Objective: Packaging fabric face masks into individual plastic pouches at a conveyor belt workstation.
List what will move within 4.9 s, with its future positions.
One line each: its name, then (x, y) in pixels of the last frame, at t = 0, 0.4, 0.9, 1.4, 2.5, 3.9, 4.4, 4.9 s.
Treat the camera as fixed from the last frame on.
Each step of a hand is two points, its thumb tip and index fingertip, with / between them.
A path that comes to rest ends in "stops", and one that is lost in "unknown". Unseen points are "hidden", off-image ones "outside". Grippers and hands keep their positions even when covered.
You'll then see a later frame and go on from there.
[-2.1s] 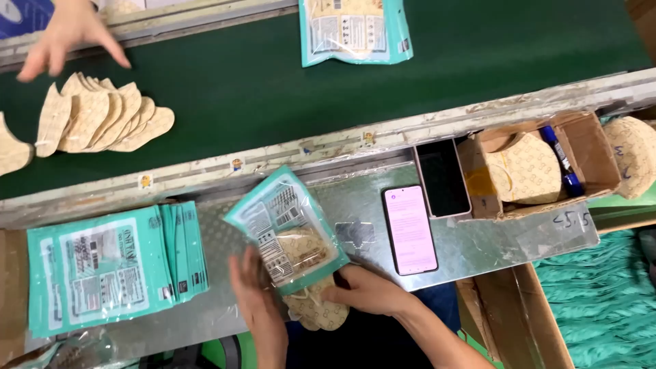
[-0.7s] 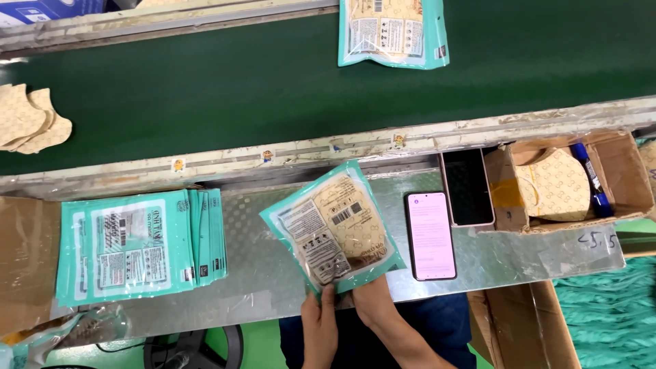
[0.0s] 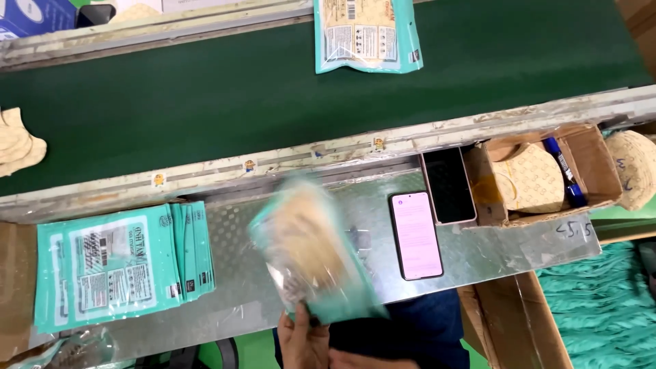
teal plastic pouch: (313, 256) (304, 281) (316, 342) (329, 353) (343, 334) (344, 341) (344, 355) (351, 356)
stack of beige face masks: (311, 241) (301, 279) hidden hidden hidden hidden hidden hidden
left hand: (300, 304)/(302, 285) (363, 361)/(359, 350) outside/(318, 362) outside/(322, 362) (331, 341)/(323, 328) (342, 330)/(333, 330) (349, 352)/(338, 341) (340, 366)/(329, 352)
right hand: (358, 358)/(353, 320) (350, 305)/(342, 284) (371, 361)/(346, 340) (342, 356)/(342, 349) (370, 333)/(376, 316) (358, 343)/(357, 326) (362, 348)/(362, 332) (382, 351)/(388, 336)

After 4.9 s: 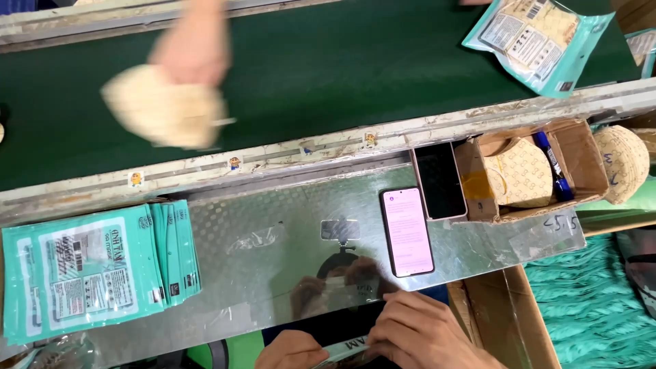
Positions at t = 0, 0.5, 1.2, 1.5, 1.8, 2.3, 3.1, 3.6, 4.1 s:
teal plastic pouch: (343, 354) (345, 355) (364, 316) (334, 336) (347, 347) (322, 318) (495, 41) stops
stack of beige face masks: hidden hidden hidden hidden hidden (329, 335) (486, 25) stops
left hand: (332, 363)/(321, 351) outside/(300, 368) (313, 326)/(307, 324) (355, 365)/(349, 360) (320, 363)/(317, 362) (267, 314)/(271, 300) (176, 283)/(174, 271) (130, 286)/(103, 277) (266, 276)/(262, 268)
right hand: (375, 351)/(381, 336) (394, 354)/(398, 341) (416, 332)/(437, 319) outside/(370, 357) outside/(391, 365) (418, 357)/(413, 321) (457, 173)/(444, 162) (345, 288)/(332, 271) (353, 336)/(346, 318)

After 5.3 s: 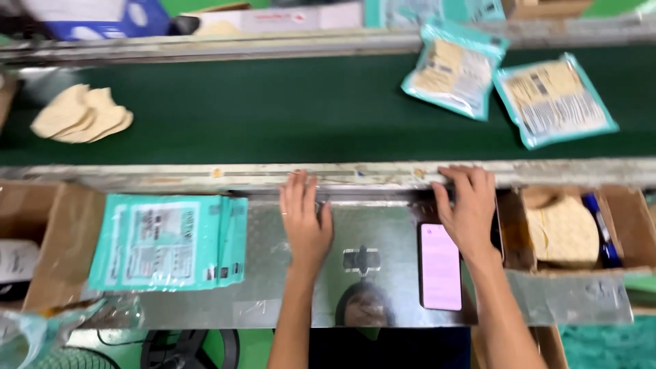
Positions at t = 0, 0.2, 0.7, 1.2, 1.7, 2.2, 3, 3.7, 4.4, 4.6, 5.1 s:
stack of beige face masks: (82, 115) (82, 115) (82, 115) (82, 115) (82, 115) (82, 115) (82, 115) (285, 176) (341, 272) (350, 268) (354, 265)
left hand: (327, 204)/(313, 178) (328, 203)/(316, 176) (329, 204)/(325, 194) (332, 194)/(324, 175) (330, 200)/(323, 185) (329, 204)/(314, 182) (207, 180)/(161, 151) (299, 203)/(294, 190) (344, 298)/(315, 241) (360, 297)/(331, 240) (369, 284)/(339, 239)
right hand: (434, 185)/(442, 172) (439, 191)/(449, 177) (445, 192)/(452, 176) (446, 192)/(451, 175) (448, 195)/(452, 178) (428, 199)/(434, 176) (406, 205)/(409, 175) (409, 202)/(400, 190) (383, 277)/(371, 243) (374, 294)/(364, 228) (378, 301)/(372, 216)

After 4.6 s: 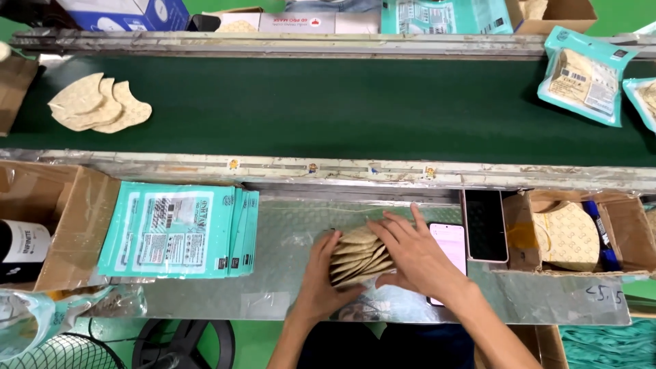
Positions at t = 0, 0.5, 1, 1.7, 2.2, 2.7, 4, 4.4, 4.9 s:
stack of beige face masks: (359, 256) (363, 253) (362, 245) (365, 263) (336, 288) (373, 268) (401, 300) (395, 306) (393, 311)
teal plastic pouch: (172, 230) (172, 230) (172, 230) (172, 230) (172, 230) (169, 224) (324, 265) (332, 258) (331, 258)
left hand: (363, 289)/(336, 232) (371, 276)/(344, 230) (375, 272)/(346, 225) (368, 272)/(363, 247) (323, 293)/(320, 263) (203, 232)/(198, 227) (350, 295)/(349, 283) (366, 291)/(365, 278) (371, 286)/(366, 277)
right hand: (378, 285)/(369, 220) (381, 293)/(377, 207) (360, 305)/(375, 213) (375, 286)/(367, 218) (354, 304)/(351, 281) (371, 269)/(384, 243) (394, 301)/(392, 288) (382, 306)/(379, 293) (386, 301)/(375, 289)

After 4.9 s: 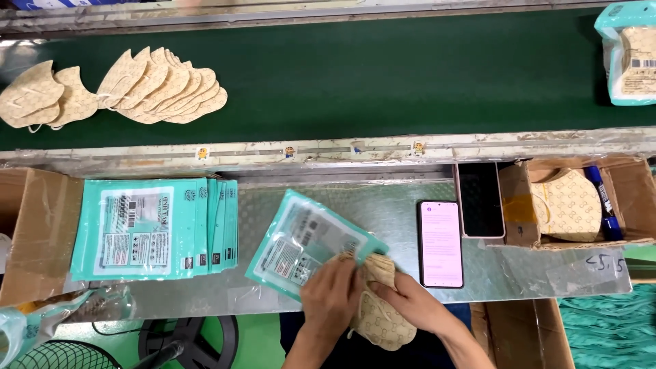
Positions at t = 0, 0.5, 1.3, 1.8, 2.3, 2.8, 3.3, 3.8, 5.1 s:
stack of beige face masks: (379, 300) (376, 294) (366, 281) (363, 264) (359, 213) (381, 197) (375, 207) (349, 271) (363, 293)
teal plastic pouch: (313, 249) (312, 245) (323, 228) (336, 216) (344, 223) (361, 206) (363, 217) (357, 268) (357, 287)
left hand: (358, 273)/(351, 265) (351, 265)/(344, 250) (363, 275)/(369, 255) (301, 253)/(288, 230) (330, 257)/(343, 253) (351, 265)/(361, 259) (349, 255)/(361, 251) (379, 315)/(374, 316) (345, 278)/(344, 278)
right hand: (375, 286)/(365, 273) (371, 269)/(363, 269) (375, 265)/(374, 270) (377, 267)/(369, 261) (375, 251)/(371, 241) (371, 242)/(372, 223) (388, 309)/(383, 266) (394, 261)/(393, 248) (377, 297)/(380, 285)

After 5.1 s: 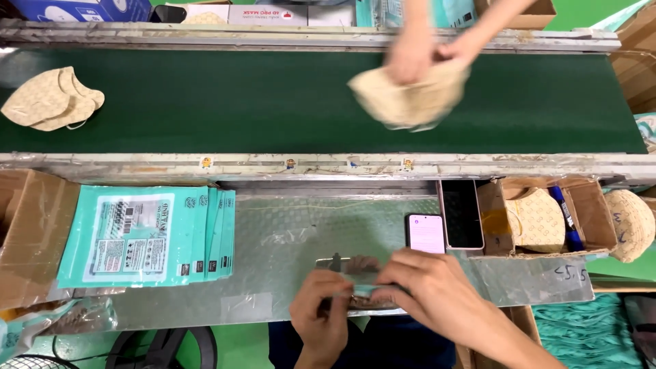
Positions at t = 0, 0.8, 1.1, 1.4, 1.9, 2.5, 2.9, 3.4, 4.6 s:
stack of beige face masks: (364, 297) (351, 301) (337, 295) (340, 299) (343, 298) (347, 290) (348, 304) (351, 328) (364, 71)
teal plastic pouch: (361, 289) (364, 292) (352, 287) (358, 291) (358, 283) (360, 275) (370, 287) (351, 322) (351, 68)
left hand: (346, 285)/(346, 285) (325, 280)/(325, 280) (302, 275)/(303, 274) (305, 275)/(308, 275) (294, 264)/(305, 269) (322, 264)/(329, 265) (364, 292)/(355, 285) (316, 308)/(318, 301) (170, 181)/(121, 153)
right hand: (379, 299)/(381, 288) (404, 295)/(409, 281) (409, 285)/(416, 276) (412, 287)/(418, 279) (396, 265)/(382, 256) (399, 248)/(388, 248) (382, 294)/(384, 268) (459, 299)/(456, 292) (415, 266)/(411, 264)

